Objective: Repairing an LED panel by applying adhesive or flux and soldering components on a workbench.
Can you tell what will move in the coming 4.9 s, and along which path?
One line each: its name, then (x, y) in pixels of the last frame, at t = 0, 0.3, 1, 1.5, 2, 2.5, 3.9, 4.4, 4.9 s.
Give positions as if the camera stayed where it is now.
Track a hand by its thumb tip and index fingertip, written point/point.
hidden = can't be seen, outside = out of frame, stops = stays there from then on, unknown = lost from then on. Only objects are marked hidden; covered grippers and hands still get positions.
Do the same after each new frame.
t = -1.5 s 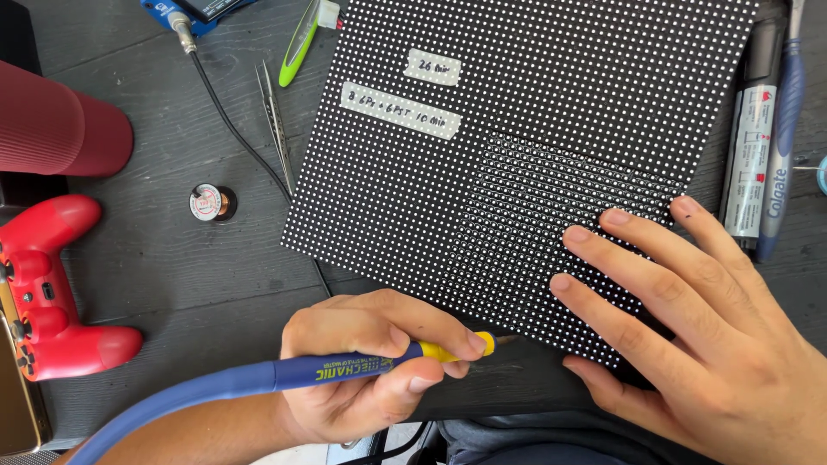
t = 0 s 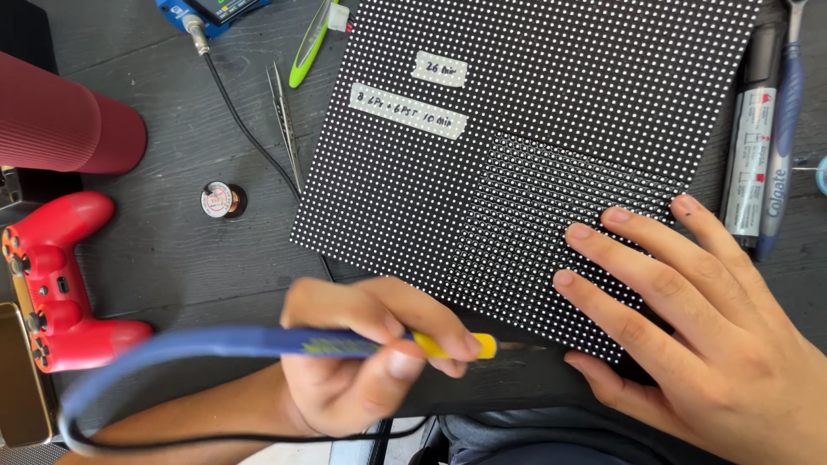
blue and yellow soldering iron: (349, 345) (251, 323) (167, 373) (392, 391) (414, 349) (416, 348) (424, 355) stops
left hand: (401, 353)/(389, 333) (269, 329)/(276, 307) (177, 376)/(188, 338) (416, 403)/(425, 378) (431, 364)/(441, 338) (436, 360)/(445, 337) (444, 372)/(455, 342) (445, 361)/(455, 336) (448, 364)/(459, 335)
right hand: (572, 349)/(563, 280) (551, 380)/(565, 291) (554, 373)/(547, 301) (628, 391)/(801, 297) (614, 370)/(759, 304) (650, 380)/(766, 376) (639, 383)/(725, 378) (636, 372)/(686, 329) (650, 377)/(666, 368)

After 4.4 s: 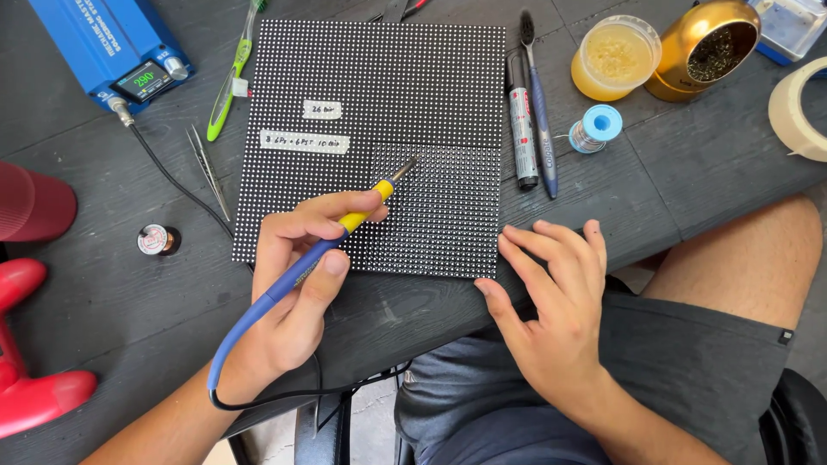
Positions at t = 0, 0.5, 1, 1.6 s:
right hand: (483, 280)/(501, 242) (491, 280)/(497, 270) (483, 287)/(493, 247) (519, 271)/(530, 279)

